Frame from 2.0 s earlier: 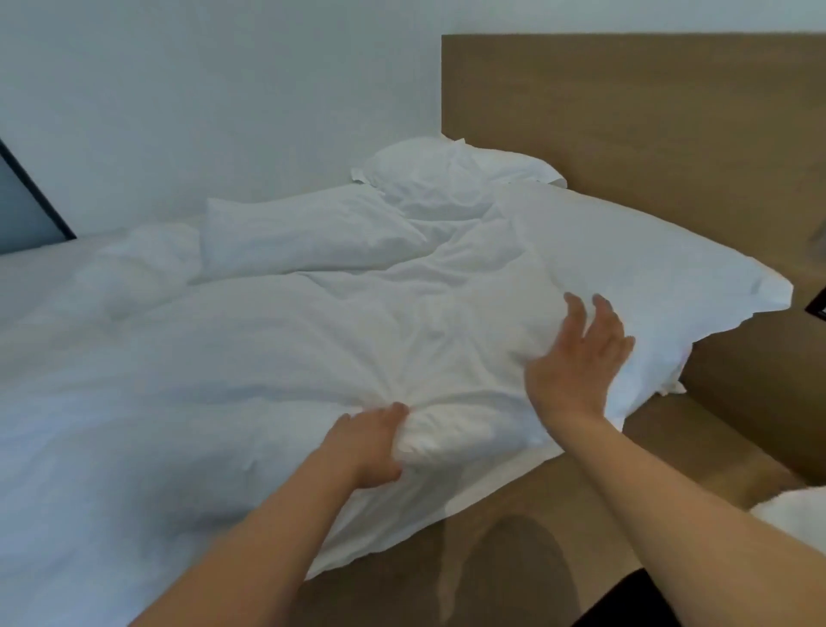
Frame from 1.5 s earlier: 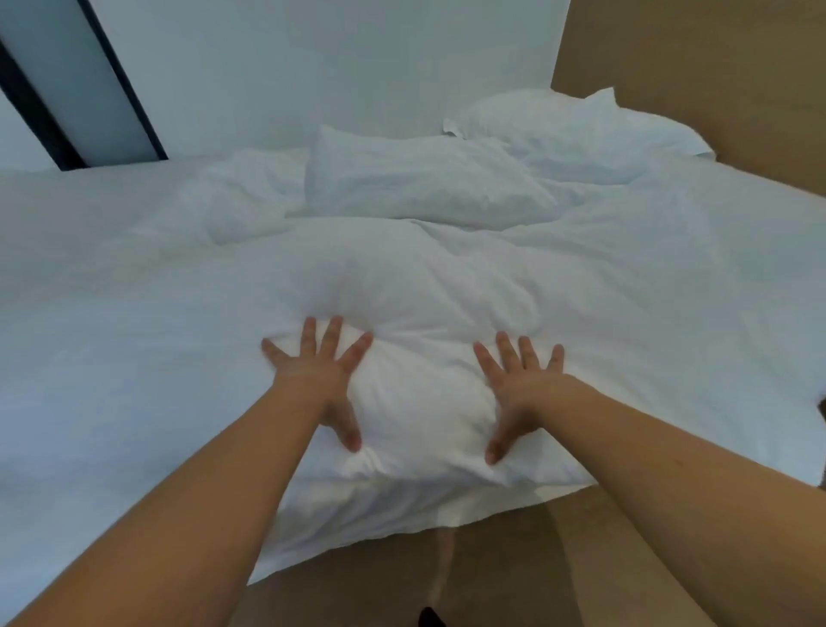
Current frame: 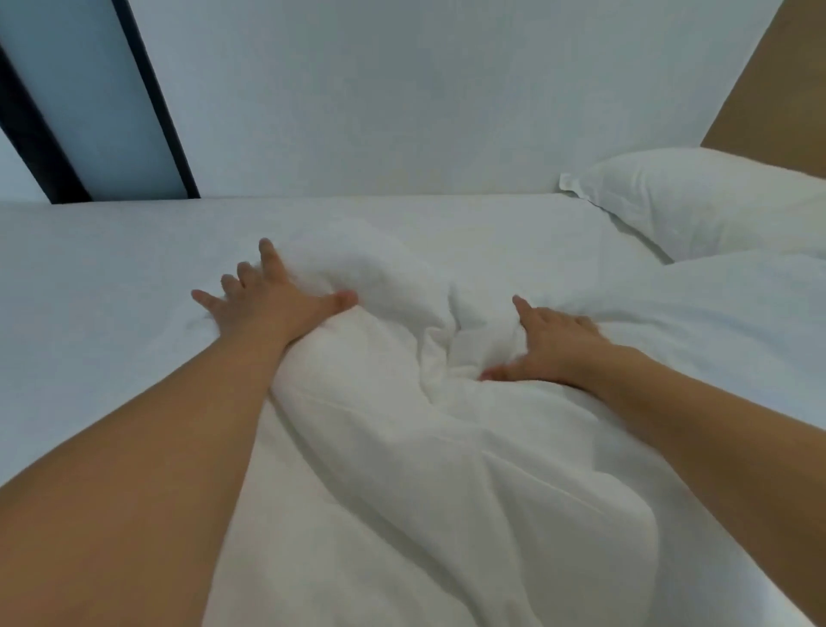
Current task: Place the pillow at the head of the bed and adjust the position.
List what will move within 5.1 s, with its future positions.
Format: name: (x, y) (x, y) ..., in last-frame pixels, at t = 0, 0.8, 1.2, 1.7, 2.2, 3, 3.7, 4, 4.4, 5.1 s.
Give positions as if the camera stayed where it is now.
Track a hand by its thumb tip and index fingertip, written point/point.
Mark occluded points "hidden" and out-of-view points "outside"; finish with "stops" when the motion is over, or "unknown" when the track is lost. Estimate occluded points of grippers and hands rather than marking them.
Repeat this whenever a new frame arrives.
white duvet: (426, 414) (386, 374) (426, 356) (458, 368) (778, 228) hidden hidden hidden hidden hidden
left hand: (357, 295)/(268, 249) (307, 231)/(286, 175) (367, 289)/(342, 252) (428, 348)/(423, 318) (498, 43)/(512, 26) unknown
right hand: (482, 370)/(518, 290) (482, 347)/(509, 324) (508, 310)/(524, 268) (525, 347)/(530, 323) outside unknown

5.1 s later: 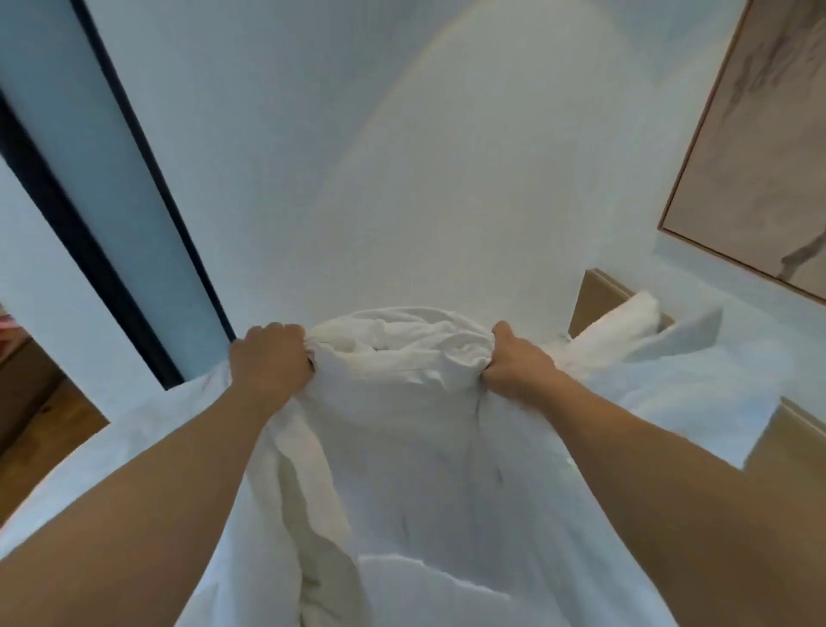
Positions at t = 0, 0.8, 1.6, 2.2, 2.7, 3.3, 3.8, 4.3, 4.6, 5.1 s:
white duvet: (426, 465) (449, 538) (428, 369) (440, 487) (426, 529) (364, 550) (341, 607) (324, 608) (316, 612) (336, 585)
left hand: (292, 352)/(290, 355) (370, 439)/(374, 429) (320, 278)/(323, 272) (370, 582)/(387, 564) outside/(293, 623) (296, 612)/(251, 623) (269, 599)/(274, 589) (248, 595)/(275, 588) (252, 571)/(269, 563) (318, 587)/(340, 602)
right hand: (487, 367)/(492, 347) (511, 483)/(508, 454) (503, 273)/(491, 263) (539, 579)/(521, 541) outside (338, 617)/outside (329, 622)/outside (327, 598)/(327, 587) (323, 585)/(320, 591) (340, 556)/(338, 550)

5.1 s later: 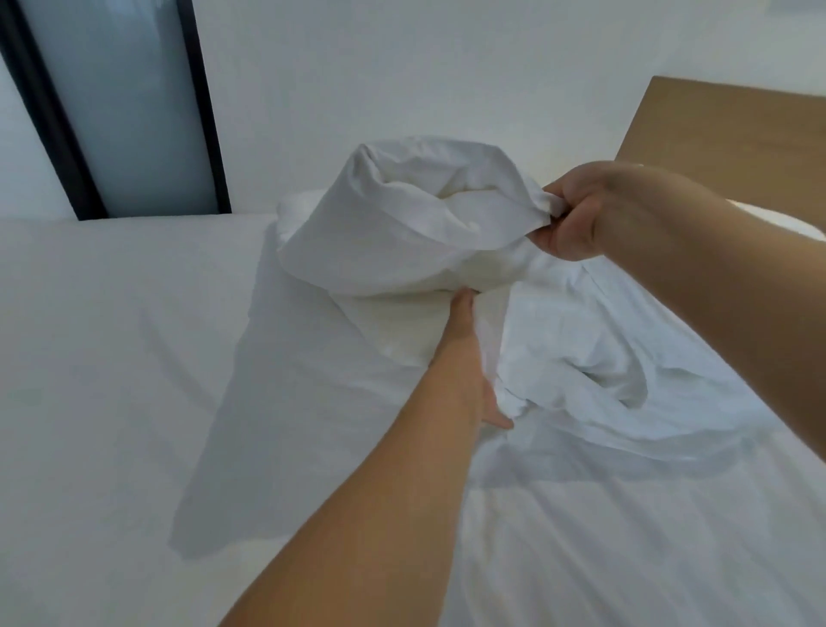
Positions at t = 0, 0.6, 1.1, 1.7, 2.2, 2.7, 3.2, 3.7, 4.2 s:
white duvet: (516, 291) (494, 318) (496, 316) (532, 343) (529, 350) (490, 306) (472, 275) (536, 271) (539, 267)
left hand: (486, 287)/(510, 338) (309, 352)/(342, 383) (253, 464)/(239, 469) (227, 423)/(190, 389) (479, 459)/(475, 436) (422, 332)/(400, 311) (425, 234)/(412, 219) (518, 240)/(511, 224) (513, 251)/(503, 236)
right hand: (534, 220)/(517, 221) (515, 206)/(503, 192) (432, 325)/(434, 318) (584, 345)/(565, 361) (598, 433)/(591, 457) (511, 251)/(515, 238) (493, 243)/(502, 228) (559, 264)/(562, 255) (552, 267)/(556, 257)

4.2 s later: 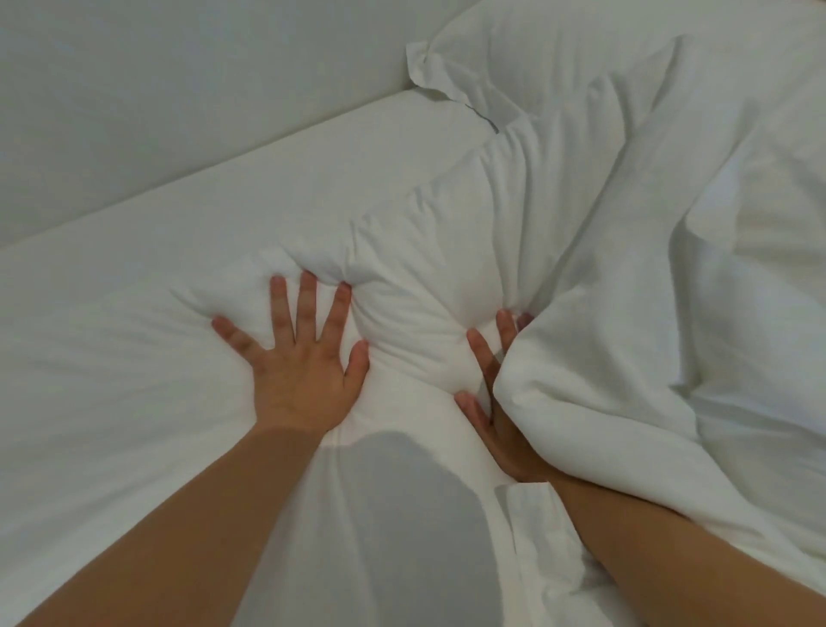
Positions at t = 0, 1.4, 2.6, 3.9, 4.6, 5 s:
white duvet: (426, 388) outside outside outside outside hidden
left hand: (363, 338)/(340, 283) outside outside outside unknown
right hand: (458, 393)/(473, 332) outside outside outside outside unknown

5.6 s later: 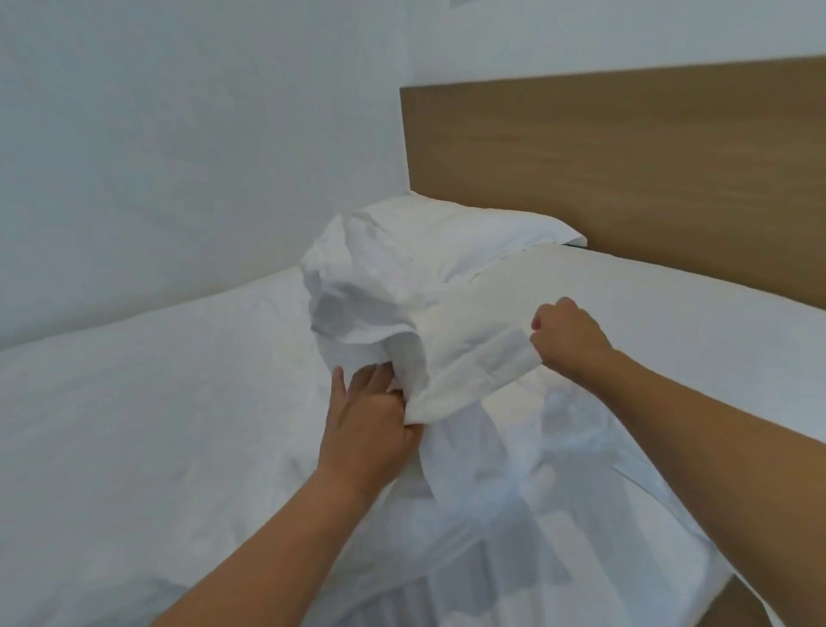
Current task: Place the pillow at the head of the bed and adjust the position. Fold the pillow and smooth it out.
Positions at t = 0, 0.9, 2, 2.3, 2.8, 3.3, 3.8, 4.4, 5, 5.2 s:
white duvet: (348, 414) (323, 412) (343, 366) (373, 336) (367, 363) (254, 405) (127, 486) (16, 549) outside outside
left hand: (418, 407)/(409, 401) (455, 483)/(464, 423) (325, 299)/(325, 281) (373, 241)/(366, 228) (367, 287)/(359, 270) (269, 426)/(264, 398) (86, 548)/(90, 502) outside outside outside
right hand: (540, 337)/(541, 335) (533, 292)/(538, 320) (378, 290)/(380, 253) (412, 340)/(414, 314) (407, 338)/(408, 316) (282, 379)/(295, 352) (164, 493)/(195, 484) outside/(24, 554) outside outside

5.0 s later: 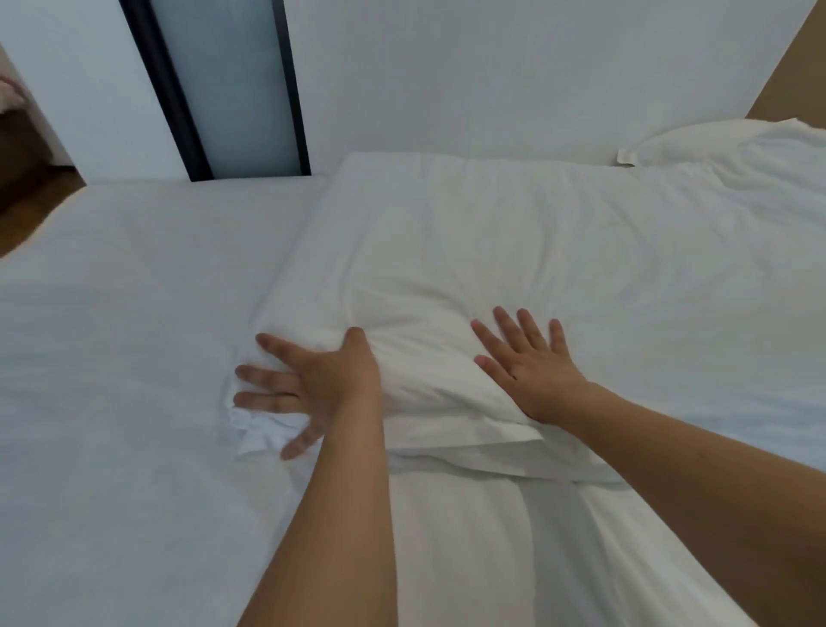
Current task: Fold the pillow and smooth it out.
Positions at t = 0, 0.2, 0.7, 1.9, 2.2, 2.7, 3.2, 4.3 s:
white duvet: (529, 297) (545, 298) (660, 304) (662, 285) (618, 296) (658, 299) (647, 280) (488, 300)
left hand: (353, 326)/(258, 337) (370, 345)/(285, 334) (717, 377)/(693, 325) (616, 124)/(596, 155) (572, 195)/(505, 212) (726, 223)/(622, 234) (616, 167)/(585, 144) (365, 284)/(305, 277)
right hand: (484, 357)/(479, 317) (488, 355)/(485, 318) (810, 336)/outside (726, 263)/(709, 233) (639, 356)/(614, 335) (650, 360)/(631, 336) (682, 330)/(737, 239) (591, 285)/(639, 296)

